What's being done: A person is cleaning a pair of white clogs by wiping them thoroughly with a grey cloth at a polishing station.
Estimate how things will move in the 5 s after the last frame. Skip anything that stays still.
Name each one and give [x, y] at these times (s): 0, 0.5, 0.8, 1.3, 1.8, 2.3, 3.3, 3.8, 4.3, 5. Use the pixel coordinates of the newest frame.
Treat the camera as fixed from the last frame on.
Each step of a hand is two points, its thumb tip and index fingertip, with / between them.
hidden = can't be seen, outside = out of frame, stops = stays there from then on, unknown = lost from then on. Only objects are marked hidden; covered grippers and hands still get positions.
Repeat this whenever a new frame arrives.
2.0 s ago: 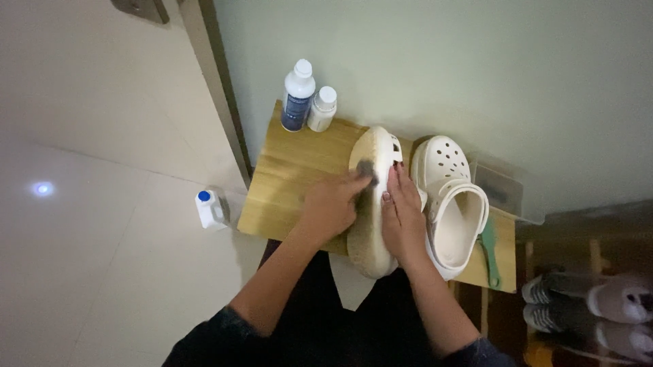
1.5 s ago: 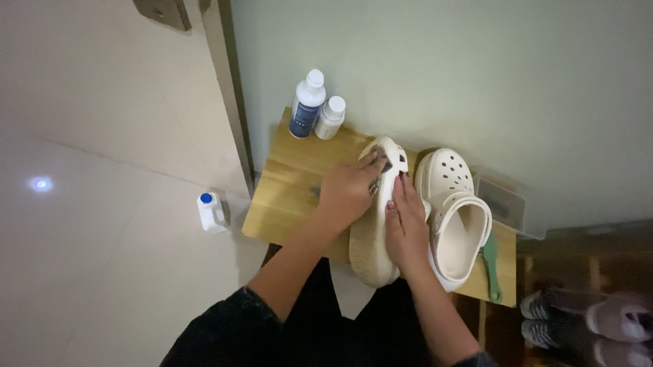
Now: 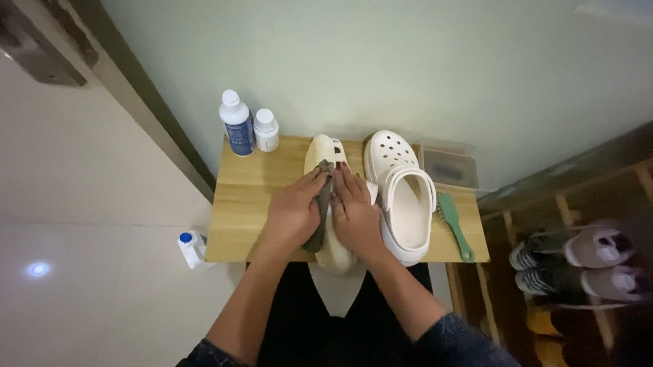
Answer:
grey cloth: [319, 209] [295, 206] [327, 212] [308, 185] [337, 246] [315, 185] [318, 222] [287, 238] [297, 242] [335, 229]
left hand: [311, 198]/[328, 173] [291, 191]/[300, 167] [315, 216]/[337, 195] [303, 163]/[319, 136] [323, 265]/[339, 247] [315, 155]/[334, 139] [313, 199]/[321, 174] [283, 213]/[284, 196] [295, 222]/[300, 217] [322, 239]/[343, 225]
right hand: [336, 199]/[334, 171] [337, 195]/[336, 171] [341, 196]/[338, 169] [350, 197]/[341, 172] stops

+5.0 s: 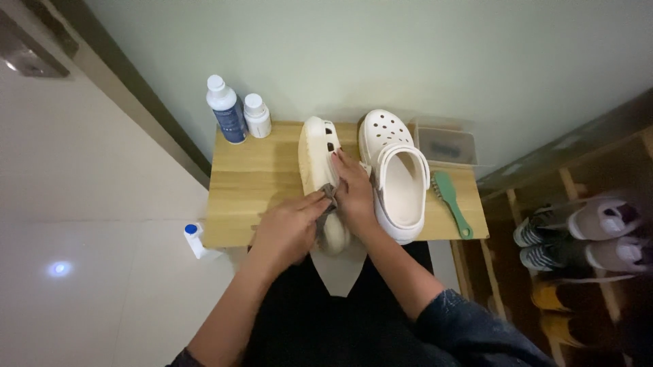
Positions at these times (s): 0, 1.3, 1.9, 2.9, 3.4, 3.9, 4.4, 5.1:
grey cloth: [323, 208] [297, 207] [295, 261] [312, 209] [308, 222] [297, 249] [283, 270] [284, 222]
left hand: [311, 218]/[331, 203] [291, 188]/[303, 165] [295, 236]/[314, 221] [305, 224]/[319, 216] [296, 238]/[312, 230] [291, 234]/[302, 211] [288, 242]/[299, 227] [281, 201]/[285, 183]

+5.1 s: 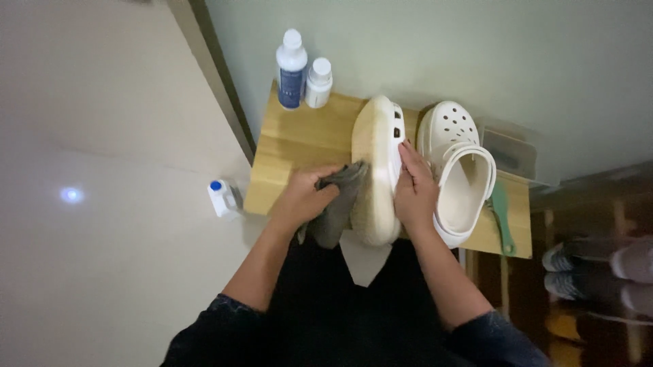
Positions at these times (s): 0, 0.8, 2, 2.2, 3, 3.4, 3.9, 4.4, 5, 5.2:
grey cloth: [337, 204] [369, 134] [367, 141] [358, 160] [335, 205] [339, 178] [341, 200] [370, 145] [360, 131] [371, 144]
left hand: [339, 182]/[343, 163] [355, 144]/[375, 123] [354, 149]/[376, 122] [346, 163]/[366, 144] [345, 178]/[346, 175] [344, 143]/[337, 148] [351, 165]/[351, 171] [363, 152]/[370, 132] [360, 137]/[371, 110] [359, 152]/[377, 128]

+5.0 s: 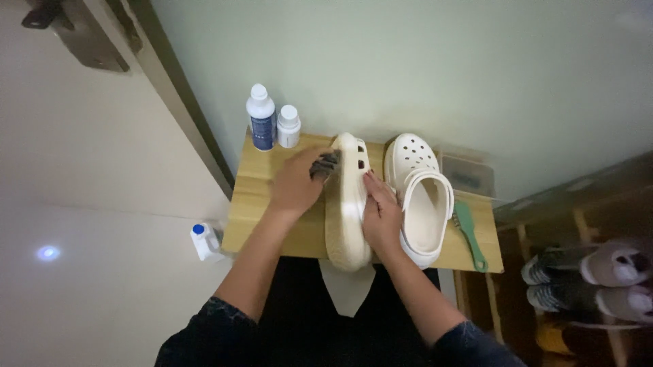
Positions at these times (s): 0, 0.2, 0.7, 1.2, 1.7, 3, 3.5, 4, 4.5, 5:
white clog: [349, 202] [348, 202] [349, 195] [357, 197] [355, 197] [354, 200] [350, 201] [352, 200] [355, 200] [366, 199]
grey cloth: [324, 165] [336, 176] [344, 120] [291, 134] [279, 204] [339, 210] [340, 271] [287, 254] [287, 290] [294, 142]
left hand: [324, 170]/[332, 146] [326, 184]/[341, 161] [337, 120]/[346, 118] [340, 128]/[346, 127] [329, 201]/[345, 189] [326, 221]/[348, 202] [327, 267]/[350, 253] [335, 249]/[353, 236] [345, 287]/[364, 275] [341, 139]/[352, 141]
right hand: [371, 196]/[364, 178] [371, 197]/[365, 177] [372, 196]/[363, 175] [371, 195]/[366, 176] [371, 195]/[365, 179] [371, 198]/[365, 180] [372, 198]/[365, 179] [374, 198]/[365, 180] [374, 201]/[367, 180] [364, 222]/[390, 197]

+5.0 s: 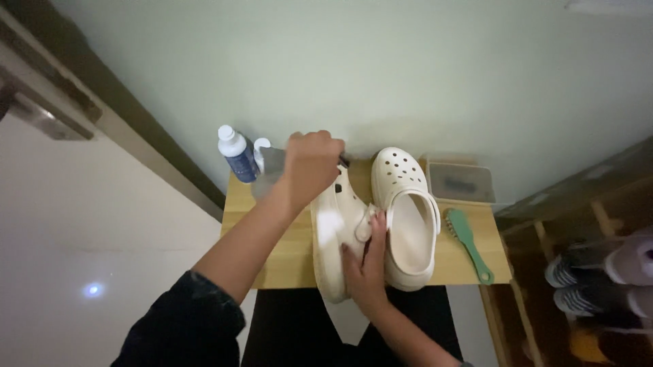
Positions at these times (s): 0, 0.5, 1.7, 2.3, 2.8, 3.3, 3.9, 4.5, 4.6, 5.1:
white clog: [338, 226] [335, 223] [288, 215] [296, 236] [296, 236] [291, 242] [290, 238] [289, 229] [288, 228] [284, 226]
grey cloth: [269, 173] [266, 178] [269, 282] [360, 302] [398, 280] [369, 269] [329, 246] [338, 246] [344, 235] [348, 234]
left hand: [317, 163]/[327, 164] [302, 170]/[315, 176] [275, 268]/[260, 241] [363, 265]/[359, 249] [335, 243]/[329, 217] [300, 238]/[276, 184] [307, 263]/[270, 200] [303, 261]/[288, 206] [299, 259]/[287, 203] [303, 263]/[286, 206]
right hand: [347, 246]/[371, 217] [318, 290]/[348, 249] [288, 297]/[289, 280] [382, 289]/[378, 263] [413, 260]/[423, 261] [390, 237]/[395, 235] [321, 209]/[322, 188] [331, 214]/[316, 194] [334, 199]/[326, 175] [335, 201]/[322, 177]

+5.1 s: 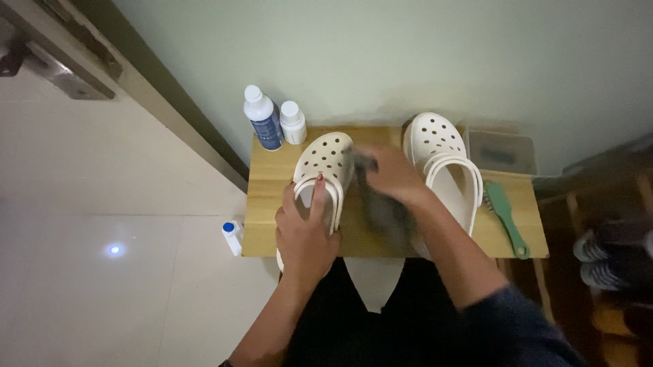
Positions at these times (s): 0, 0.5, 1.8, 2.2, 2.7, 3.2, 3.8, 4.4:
grey cloth: [380, 206] [378, 183] [367, 230] [372, 215] [373, 240] [347, 220] [394, 233] [358, 189]
left hand: [334, 235]/[318, 176] [334, 236]/[322, 179] [334, 223]/[303, 189] [301, 242]/[292, 253] [336, 264]/[298, 229] [329, 259]/[300, 223] [321, 245]/[325, 238] [334, 247]/[342, 249]
right hand: [367, 171]/[352, 146] [364, 145]/[348, 120] [362, 205]/[339, 185] [375, 195]/[354, 173] [375, 229]/[353, 205] [355, 228]/[330, 206] [382, 206]/[358, 187] [368, 197]/[346, 192]

